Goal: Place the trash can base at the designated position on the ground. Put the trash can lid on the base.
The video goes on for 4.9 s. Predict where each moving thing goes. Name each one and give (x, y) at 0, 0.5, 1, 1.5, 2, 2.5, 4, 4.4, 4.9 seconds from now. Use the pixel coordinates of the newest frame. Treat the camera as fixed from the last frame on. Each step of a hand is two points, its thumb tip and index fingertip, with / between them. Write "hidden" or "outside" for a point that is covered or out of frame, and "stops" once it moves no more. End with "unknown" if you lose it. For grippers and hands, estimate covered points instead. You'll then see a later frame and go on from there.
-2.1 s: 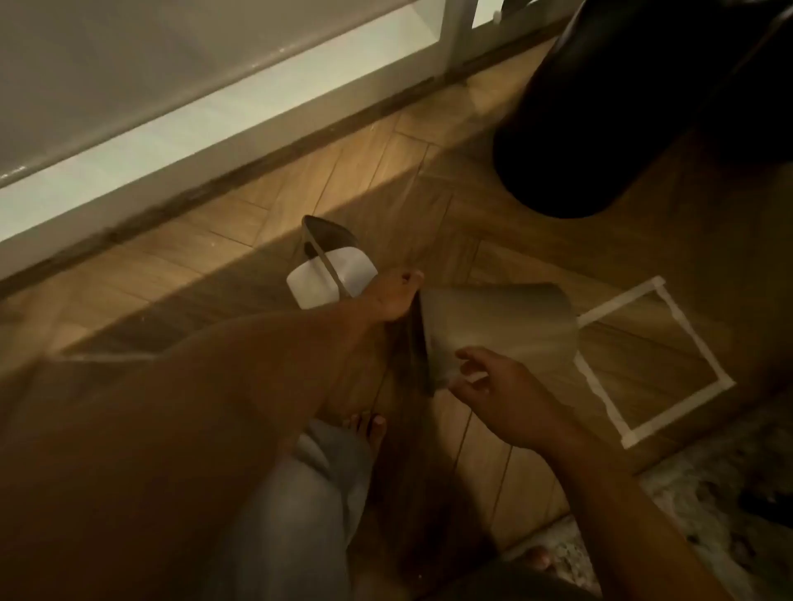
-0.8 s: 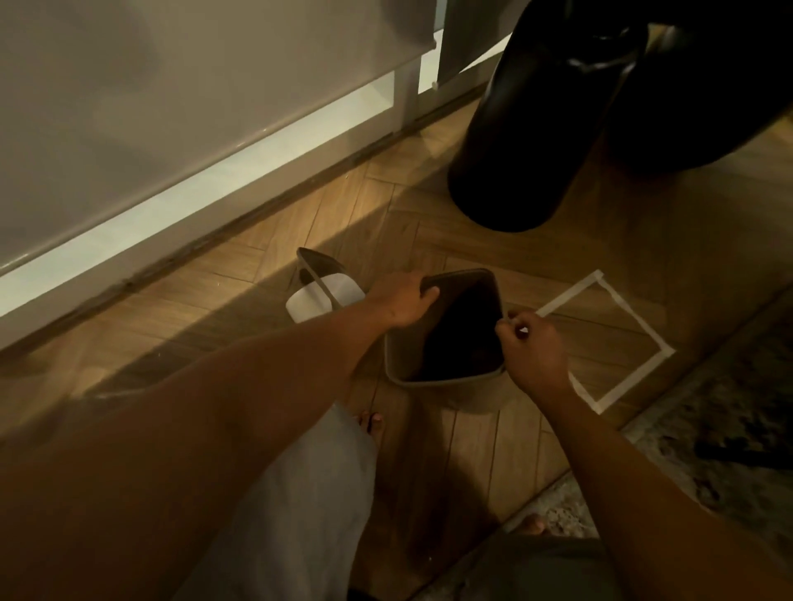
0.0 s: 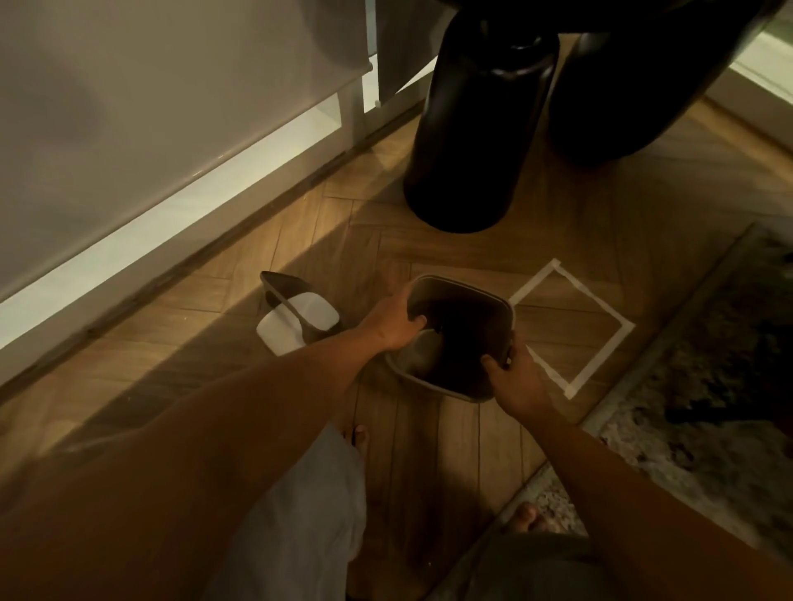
taupe plastic trash can base: (452, 338) (504, 375) (541, 405) (538, 414) (536, 416) (518, 422) stops
trash can lid with white swing flap: (297, 317) (297, 317) (297, 317) (297, 317) (297, 317) (297, 317) (304, 322) (303, 296) (375, 275)
left hand: (425, 316)/(417, 280) (484, 347)/(482, 308) (510, 413)/(515, 337) (489, 440)/(504, 354) (488, 429)/(500, 361) (467, 362)/(456, 323) (287, 298)/(294, 302) (298, 277)/(303, 280) (378, 308)/(386, 303)
right hand: (484, 355)/(493, 330) (534, 402)/(547, 378) (545, 448)/(588, 409) (524, 482)/(589, 426) (535, 473)/(588, 427) (521, 419)/(534, 387) (304, 342)/(303, 328) (317, 327)/(318, 313) (424, 233)/(424, 262)

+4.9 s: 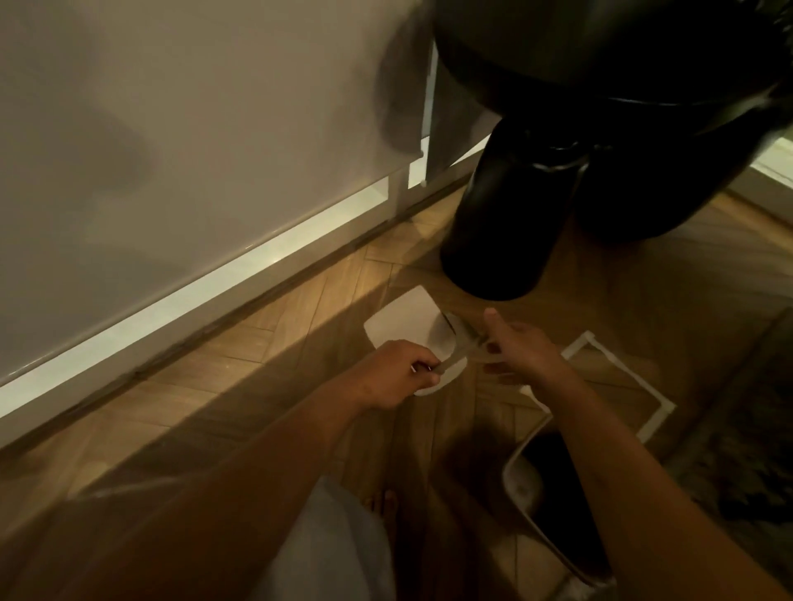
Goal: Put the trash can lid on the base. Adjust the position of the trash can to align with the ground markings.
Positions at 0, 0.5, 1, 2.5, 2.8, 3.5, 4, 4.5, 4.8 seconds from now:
taupe plastic trash can base: (560, 502) (560, 502) (560, 502) (560, 502) (560, 502) (560, 502) (560, 502) (573, 540) (570, 540)
trash can lid with white swing flap: (424, 340) (560, 349) (650, 396) (601, 481) (601, 486) (590, 489) (593, 477) (604, 487) (603, 488)
left hand: (438, 376)/(443, 371) (532, 370)/(518, 337) (605, 374)/(581, 357) (568, 467)/(561, 429) (565, 473)/(560, 430) (545, 482)/(540, 429) (548, 474)/(545, 429) (581, 468)/(566, 408) (582, 486)/(560, 426)
right hand: (487, 309)/(483, 334) (623, 371)/(615, 357) (744, 447)/(725, 422) (622, 530)/(624, 535) (620, 535)/(623, 537) (606, 543)/(615, 519) (607, 534)/(618, 519) (624, 511)/(683, 481) (602, 548)/(657, 510)

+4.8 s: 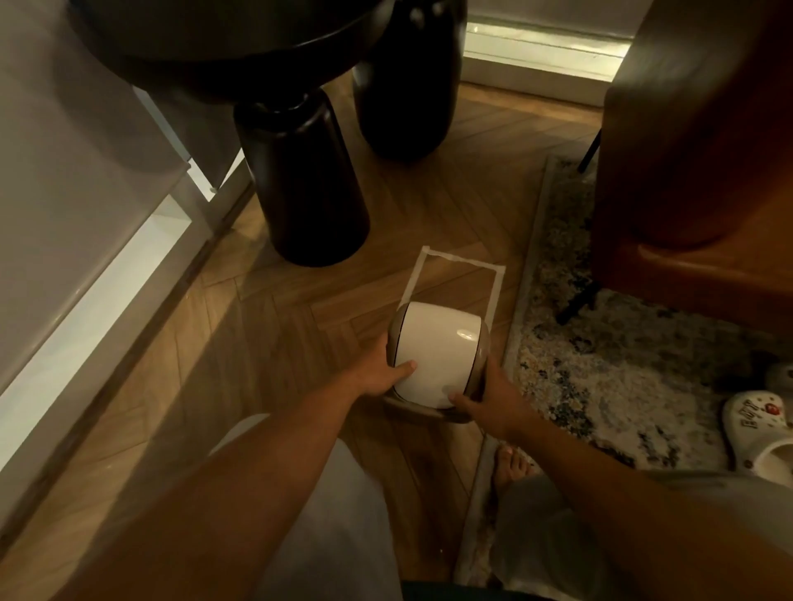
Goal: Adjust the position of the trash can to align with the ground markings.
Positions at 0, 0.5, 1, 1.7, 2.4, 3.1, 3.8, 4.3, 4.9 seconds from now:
taupe plastic trash can base: (431, 406) (441, 373) (453, 321) (464, 275) (484, 232) (498, 224) (476, 234) (471, 248) (470, 240)
trash can lid with white swing flap: (437, 356) (443, 344) (454, 311) (460, 273) (491, 225) (505, 205) (480, 212) (474, 227) (472, 228)
left hand: (418, 364)/(395, 331) (433, 356)/(408, 327) (440, 321)/(410, 292) (439, 308)/(419, 264) (466, 256)/(456, 215) (474, 234)/(467, 205) (448, 245)/(436, 219) (442, 262)/(429, 234) (445, 272)/(428, 211)
right hand: (448, 397)/(477, 347) (443, 399)/(486, 339) (450, 364)/(493, 313) (463, 317)/(506, 272) (487, 265)/(527, 229) (503, 250)/(542, 216) (483, 256)/(520, 222) (480, 274)/(514, 234) (482, 278)/(522, 215)

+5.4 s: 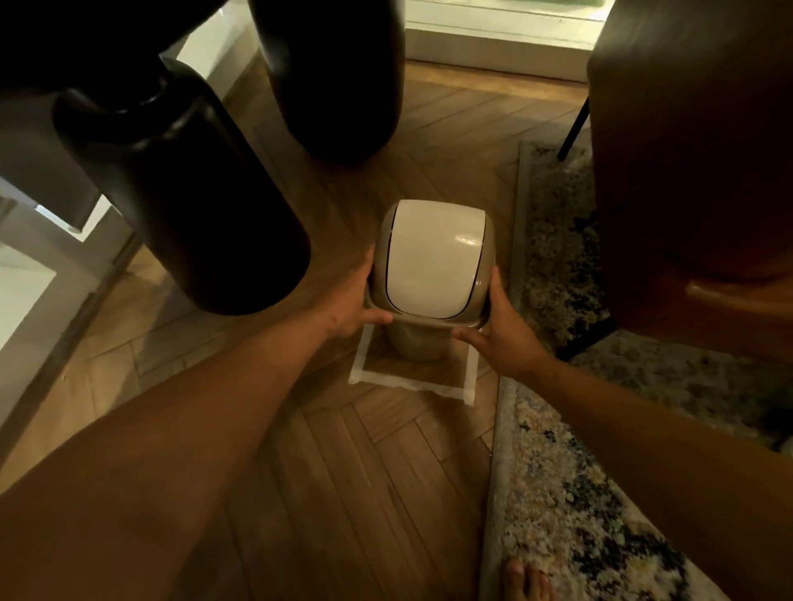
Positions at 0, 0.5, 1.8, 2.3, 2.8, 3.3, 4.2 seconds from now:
left hand: (395, 321)/(377, 237) (394, 314)/(379, 244) (393, 305)/(381, 240) stops
right hand: (452, 332)/(491, 261) (453, 326)/(489, 253) (466, 315)/(493, 243) (465, 319)/(494, 247) (464, 317)/(498, 242) (466, 317)/(495, 246) (463, 319)/(494, 249)

